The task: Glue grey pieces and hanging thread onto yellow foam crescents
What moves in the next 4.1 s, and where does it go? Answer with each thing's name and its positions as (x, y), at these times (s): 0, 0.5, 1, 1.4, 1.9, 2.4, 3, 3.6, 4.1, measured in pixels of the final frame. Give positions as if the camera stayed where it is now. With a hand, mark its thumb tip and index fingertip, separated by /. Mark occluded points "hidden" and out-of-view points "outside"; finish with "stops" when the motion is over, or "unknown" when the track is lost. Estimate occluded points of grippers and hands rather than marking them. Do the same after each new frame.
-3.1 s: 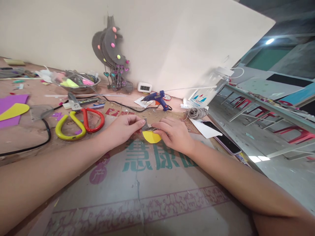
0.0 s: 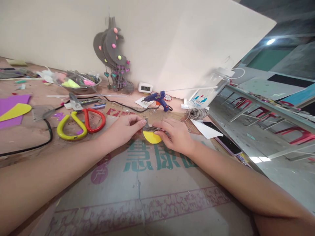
yellow foam crescent with grey piece: (152, 136) (152, 137) (153, 136) (149, 132) (162, 113) (165, 112) (150, 133) (150, 135) (147, 136)
small metal thread snips: (155, 130) (153, 131) (159, 124) (162, 135) (172, 112) (175, 111) (163, 135) (162, 136) (159, 142)
left hand: (148, 121)/(144, 129) (148, 122)/(143, 129) (148, 121)/(144, 129) (149, 120)/(146, 129) (147, 122)/(146, 124) (163, 138)/(157, 163) (151, 125)/(144, 131) (150, 126)/(143, 132) (149, 122)/(144, 132)
right hand: (157, 132)/(154, 126) (155, 133)/(152, 127) (158, 128)/(156, 120) (157, 130)/(159, 132) (168, 113)/(167, 119) (170, 109)/(170, 118) (156, 129)/(157, 132) (155, 130)/(157, 133) (154, 133)/(156, 135)

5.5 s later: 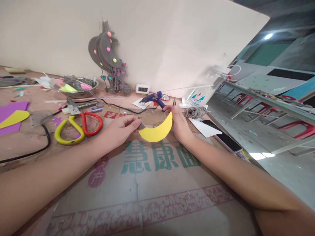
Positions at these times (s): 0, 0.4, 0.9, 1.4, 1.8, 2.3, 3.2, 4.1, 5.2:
yellow foam crescent with grey piece: (156, 133) (156, 135) (157, 138) (158, 139) (155, 141) (155, 142) (158, 134) (145, 141) (145, 138)
small metal thread snips: (174, 105) (157, 121) (152, 127) (150, 129) (149, 131) (149, 132) (156, 126) (161, 130) (162, 129)
left hand: (143, 120)/(139, 130) (143, 120)/(139, 129) (143, 122)/(140, 129) (144, 123)/(143, 130) (144, 123)/(139, 132) (145, 125)/(138, 134) (143, 122)/(142, 127) (146, 127)/(144, 128) (147, 129)/(145, 132)
right hand: (175, 106)/(164, 111) (156, 124)/(152, 119) (151, 129)/(149, 126) (150, 132)/(148, 128) (150, 132)/(148, 128) (149, 134)/(148, 129) (152, 125)/(153, 126) (150, 131)/(153, 134) (152, 129)/(155, 133)

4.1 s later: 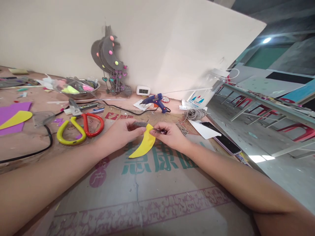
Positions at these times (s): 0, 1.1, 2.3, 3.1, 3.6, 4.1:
left hand: (146, 128)/(144, 130) (147, 130)/(146, 134) (138, 117)/(138, 122) (145, 128)/(145, 128) (147, 130)/(144, 131) (145, 123)/(141, 131)

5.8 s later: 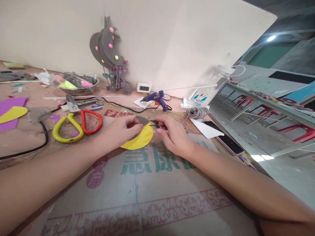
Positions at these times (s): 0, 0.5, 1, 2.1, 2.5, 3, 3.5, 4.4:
small metal thread snips: (157, 124) (154, 125) (155, 125) (155, 126) (155, 126) (155, 127) (158, 124) (161, 130)
right hand: (157, 129)/(153, 121) (155, 128)/(154, 123) (155, 128)/(154, 124) (155, 128)/(154, 124) (155, 129)/(154, 125) (155, 129)/(153, 126) (156, 128)/(155, 122) (151, 131)/(154, 135)

